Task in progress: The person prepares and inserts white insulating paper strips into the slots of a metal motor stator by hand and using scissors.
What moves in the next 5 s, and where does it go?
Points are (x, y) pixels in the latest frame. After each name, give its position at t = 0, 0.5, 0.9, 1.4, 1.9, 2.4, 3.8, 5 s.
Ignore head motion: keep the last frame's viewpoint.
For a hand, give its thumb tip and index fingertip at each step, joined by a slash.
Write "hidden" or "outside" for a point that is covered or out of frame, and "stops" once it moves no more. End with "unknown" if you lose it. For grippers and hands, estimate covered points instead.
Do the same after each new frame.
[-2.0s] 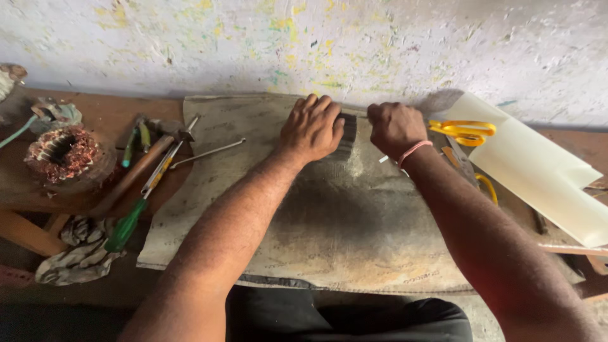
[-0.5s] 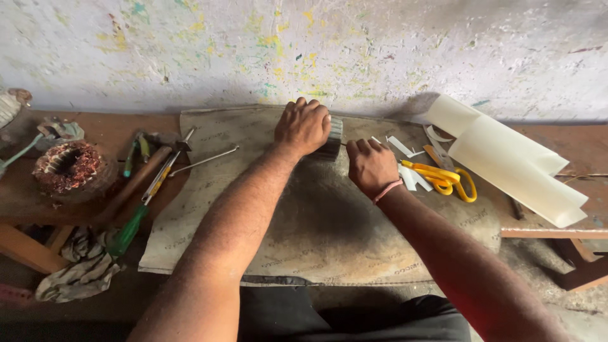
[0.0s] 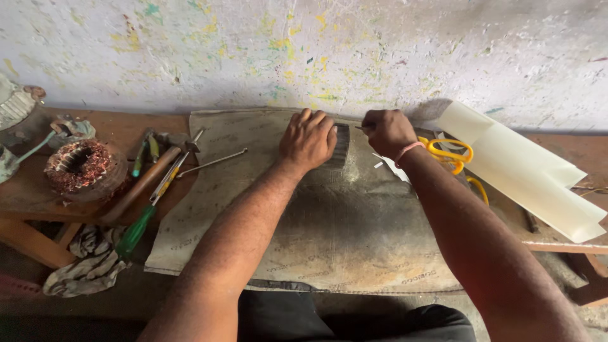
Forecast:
slim orange-yellow scissors: (421, 143) (415, 131) (418, 121) (430, 145) (424, 149) (423, 147) (413, 160) (410, 203)
left hand: (332, 129)/(327, 126) (332, 131)/(327, 127) (331, 131)/(325, 129) (333, 130)/(327, 126) (333, 131)/(327, 127) (332, 129)/(326, 126) (333, 130)/(327, 127) (347, 133)/(338, 119)
right hand: (370, 124)/(363, 125) (359, 126)/(360, 127) (360, 124)/(361, 125) (367, 116)/(367, 116) (366, 122)/(363, 123) (360, 124)/(356, 126) (362, 128)/(360, 126) (361, 181)/(361, 175)

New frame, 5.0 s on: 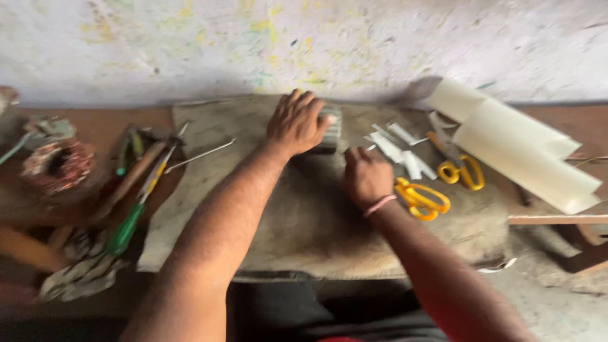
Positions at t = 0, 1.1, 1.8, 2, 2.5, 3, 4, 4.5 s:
finned metal motor stator: (318, 130) (324, 120) (325, 113) (324, 117) (308, 114) (316, 119) (319, 114) (325, 112)
slim orange-yellow scissors: (401, 186) (404, 196) (404, 196) (403, 194) (408, 194) (407, 194) (403, 190) (418, 151)
left hand: (332, 117)/(322, 103) (301, 144)/(343, 92) (295, 121)/(331, 96) (335, 130)/(334, 87) (303, 121)/(286, 81) (308, 125)/(318, 98) (317, 118)/(301, 98) (317, 126)/(295, 99)
right hand: (350, 166)/(349, 160) (355, 173)/(357, 173) (350, 173)/(355, 174) (348, 173)/(353, 173) (350, 171)/(357, 173) (351, 172)/(357, 172) (350, 175)/(353, 174) (360, 164)/(358, 158)

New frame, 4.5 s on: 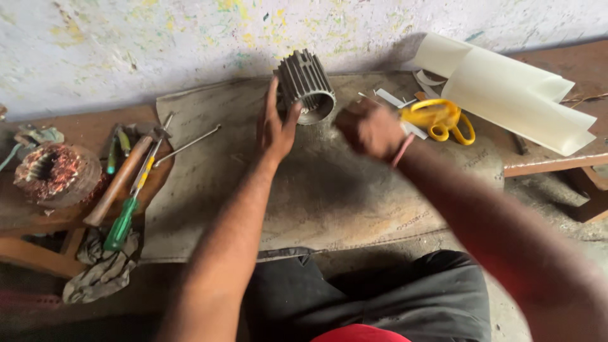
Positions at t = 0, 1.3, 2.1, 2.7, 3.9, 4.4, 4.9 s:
slim orange-yellow scissors: (404, 114) (396, 87) (396, 96) stops
left hand: (299, 102)/(273, 77) (277, 104)/(269, 101) (342, 149)/(342, 141) (337, 155)/(337, 122) (336, 159)/(334, 156) (331, 162)/(333, 161) (331, 165)/(336, 160)
right hand: (346, 136)/(344, 130) (392, 112)/(389, 99) (347, 156)/(353, 145) (348, 159)/(342, 150) (346, 160)/(343, 155) (350, 164)/(348, 161) (418, 121)/(423, 117)

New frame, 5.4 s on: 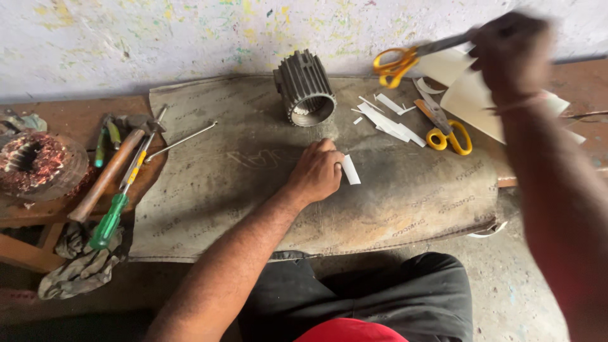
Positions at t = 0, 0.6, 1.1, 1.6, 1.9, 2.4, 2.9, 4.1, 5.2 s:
finned metal motor stator: (306, 89) (306, 89) (306, 89) (306, 89) (306, 89) (306, 89) (306, 89) (306, 89) (320, 79)
slim orange-yellow scissors: (418, 52) (454, 164) (434, 165) (415, 150) (413, 152) (416, 163) (413, 176) (412, 158) (412, 158)
white insulating paper strip: (350, 169) (364, 169) (353, 160) (349, 159) (349, 159) (350, 164) (347, 164) (365, 155) (324, 103)
left hand: (338, 166)/(343, 160) (349, 156)/(340, 155) (353, 176)/(343, 170) (355, 180)/(344, 170) (354, 180)/(343, 171) (355, 186)/(344, 173) (333, 175)/(345, 146) (344, 152)/(349, 146) (309, 105)/(308, 82)
right hand: (481, 30)/(478, 38) (388, 139)/(391, 146) (362, 159)/(373, 156) (355, 161)/(362, 156) (354, 157)/(358, 153) (362, 163)/(353, 158) (365, 171)/(348, 164) (374, 167)/(373, 148) (333, 122)/(332, 115)

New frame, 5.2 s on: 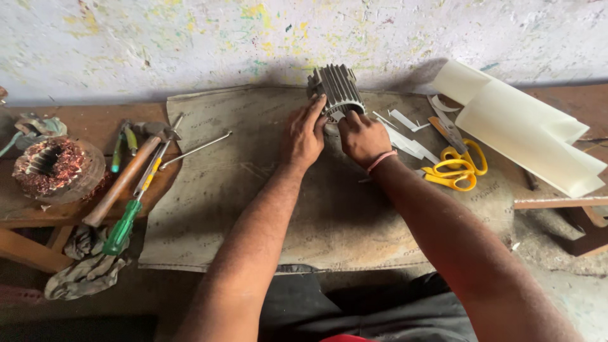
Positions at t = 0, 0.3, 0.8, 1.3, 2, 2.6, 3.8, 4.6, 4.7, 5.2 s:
large yellow-handled scissors: (458, 143) (458, 143) (458, 143) (458, 143) (458, 143) (458, 143) (450, 145) (454, 112) (459, 101) (391, 154)
white insulating paper strip: (337, 117) hidden hidden hidden hidden hidden (337, 130) (338, 126) (338, 116) (344, 82)
left hand: (323, 119)/(323, 96) (324, 118)/(324, 96) (324, 119)/(324, 96) (324, 118)/(322, 96) (323, 118)/(321, 96) (322, 120)/(321, 96) (336, 134)/(332, 132) (337, 129)/(334, 128) (341, 121)/(338, 119) (353, 70)/(353, 79)
right hand: (346, 136)/(344, 128) (337, 129)/(338, 125) (331, 121)/(336, 125) (344, 134)/(339, 115) (345, 131)/(340, 110) (336, 121)/(341, 112) (433, 122)/(449, 110) (450, 125)/(461, 112) (457, 110)/(461, 93) (405, 184)/(390, 151)

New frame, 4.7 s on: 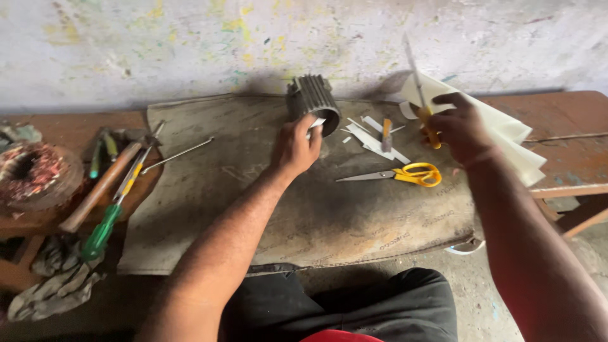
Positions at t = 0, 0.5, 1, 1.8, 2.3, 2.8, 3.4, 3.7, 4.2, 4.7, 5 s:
large yellow-handled scissors: (424, 109) (366, 157) (359, 151) (360, 150) (361, 150) (412, 135) (416, 144) stops
white insulating paper strip: (317, 123) (323, 91) (334, 88) (337, 88) (337, 88) (317, 156) (337, 177) stops
left hand: (321, 127)/(318, 125) (330, 81)/(330, 89) (339, 78)/(337, 85) (342, 78)/(341, 85) (343, 78)/(341, 87) (323, 154)/(325, 151) (330, 163)/(331, 163) (330, 165)/(330, 145) (327, 165)/(328, 138) (328, 164)/(331, 149) (330, 167)/(334, 157)
right hand: (422, 117)/(424, 102) (380, 183)/(366, 153) (364, 183)/(361, 152) (363, 183)/(360, 151) (362, 182)/(359, 153) (410, 145)/(417, 139) (350, 161)/(351, 152) (339, 168)/(337, 162) (335, 169)/(338, 164) (339, 171)/(338, 169) (341, 173)/(336, 171)

